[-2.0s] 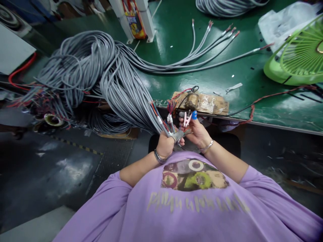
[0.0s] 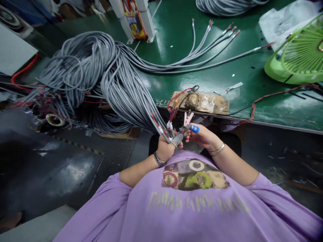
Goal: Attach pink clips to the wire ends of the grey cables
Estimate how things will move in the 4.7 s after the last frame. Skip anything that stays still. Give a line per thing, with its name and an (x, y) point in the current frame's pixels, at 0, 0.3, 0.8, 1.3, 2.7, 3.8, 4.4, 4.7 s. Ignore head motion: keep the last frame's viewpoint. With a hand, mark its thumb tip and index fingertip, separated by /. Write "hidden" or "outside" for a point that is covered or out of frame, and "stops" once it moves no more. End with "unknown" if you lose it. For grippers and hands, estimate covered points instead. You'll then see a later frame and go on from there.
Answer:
left hand: (183, 134)/(181, 142) (184, 136)/(181, 142) (182, 134)/(180, 141) (186, 136)/(182, 141) (189, 129)/(185, 134) (187, 134)/(185, 141) (186, 135)/(184, 140) (184, 133)/(183, 140)
right hand: (190, 128)/(186, 131) (183, 136)/(184, 135) (190, 123)/(193, 125) (184, 134)/(186, 134) (197, 109)/(181, 118) (186, 134)/(187, 133) (185, 133)/(186, 129) (185, 133)/(186, 129)

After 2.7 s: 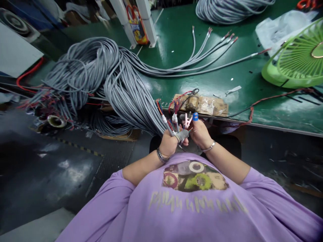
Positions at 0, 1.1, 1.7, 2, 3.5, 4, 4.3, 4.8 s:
left hand: (189, 131)/(185, 136) (188, 135)/(185, 142) (187, 136)/(184, 141) (184, 134)/(183, 141) (181, 130)/(181, 137) (184, 131)/(185, 137) (184, 131)/(184, 137) (182, 133)/(184, 138)
right hand: (197, 111)/(181, 120) (186, 135)/(187, 135) (185, 134)/(186, 130) (185, 134)/(186, 130) (193, 113)/(185, 123) (194, 109)/(183, 122) (195, 110)/(182, 122) (199, 109)/(185, 120)

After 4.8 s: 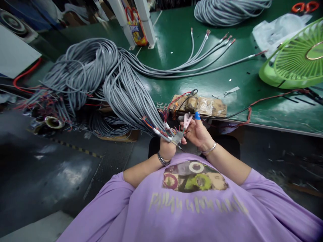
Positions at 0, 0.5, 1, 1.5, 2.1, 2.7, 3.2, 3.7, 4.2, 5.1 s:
left hand: (182, 133)/(183, 138) (182, 134)/(181, 139) (185, 137)/(183, 144) (188, 140)/(185, 145) (183, 134)/(182, 141) (185, 132)/(184, 140) (183, 136)/(182, 143) (184, 137)/(183, 143) (186, 137)/(183, 142) (185, 139)/(182, 144)
right hand: (198, 110)/(185, 121) (191, 120)/(184, 127) (193, 135)/(186, 135) (186, 138)/(187, 138) (194, 116)/(187, 126) (193, 110)/(182, 118) (194, 117)/(186, 129) (188, 131)/(188, 136) (192, 129)/(190, 133) (183, 133)/(186, 137)

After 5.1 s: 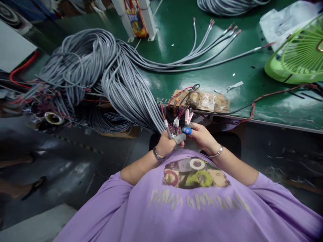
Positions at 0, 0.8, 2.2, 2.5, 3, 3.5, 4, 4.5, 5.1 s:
bundle of grey cables: (124, 87) (124, 87) (125, 89) (124, 89) (125, 89) (124, 88) (125, 89) (117, 92) (111, 97)
left hand: (186, 135)/(183, 141) (182, 132)/(181, 137) (185, 130)/(183, 135) (183, 132)/(181, 138) (185, 126)/(184, 134) (186, 127)/(185, 135) (182, 134)/(181, 138) (180, 132)/(181, 131) (182, 149)/(182, 131)
right hand: (184, 130)/(187, 133) (185, 130)/(189, 133) (200, 109)/(186, 119) (198, 112)/(188, 122) (194, 112)/(193, 120) (195, 106)/(184, 115) (200, 110)/(193, 119) (201, 127)/(199, 130) (177, 134)/(177, 130)

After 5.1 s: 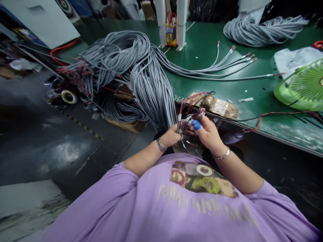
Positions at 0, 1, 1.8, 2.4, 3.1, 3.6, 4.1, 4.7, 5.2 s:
bundle of grey cables: (146, 81) (147, 82) (148, 84) (147, 83) (146, 82) (150, 81) (152, 82) (151, 77) (153, 76)
left hand: (190, 140)/(193, 125) (193, 141)/(193, 134) (182, 140)/(185, 127) (174, 133)/(178, 126) (147, 125)/(145, 124) (184, 127)/(186, 130) (188, 134)/(187, 137) (184, 128)/(184, 132) (183, 123)/(178, 131)
right hand: (192, 123)/(190, 122) (186, 133)/(187, 126) (196, 122)/(192, 135) (198, 124)/(191, 137) (239, 126)/(235, 134) (198, 145)/(193, 146) (191, 127)/(185, 128) (189, 126)/(186, 130) (189, 128)/(189, 130)

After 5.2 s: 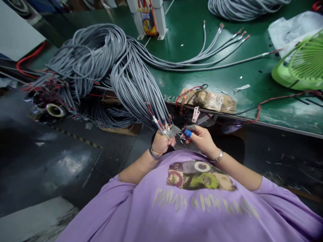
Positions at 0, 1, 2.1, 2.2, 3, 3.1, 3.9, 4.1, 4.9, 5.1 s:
left hand: (176, 128)/(173, 136) (181, 131)/(177, 135) (181, 129)/(177, 134) (182, 130)/(178, 135) (181, 128)/(176, 133) (182, 129)/(177, 134) (182, 130)/(178, 135) (183, 130)/(177, 134) (188, 139)/(180, 141) (187, 139)/(179, 142)
right hand: (185, 131)/(185, 132) (181, 130)/(185, 132) (182, 129)/(182, 129) (180, 129)/(179, 129) (182, 131)/(185, 133) (183, 131)/(184, 130) (182, 128)/(184, 130) (193, 125)/(189, 126) (182, 130)/(183, 130) (188, 124)/(190, 125)

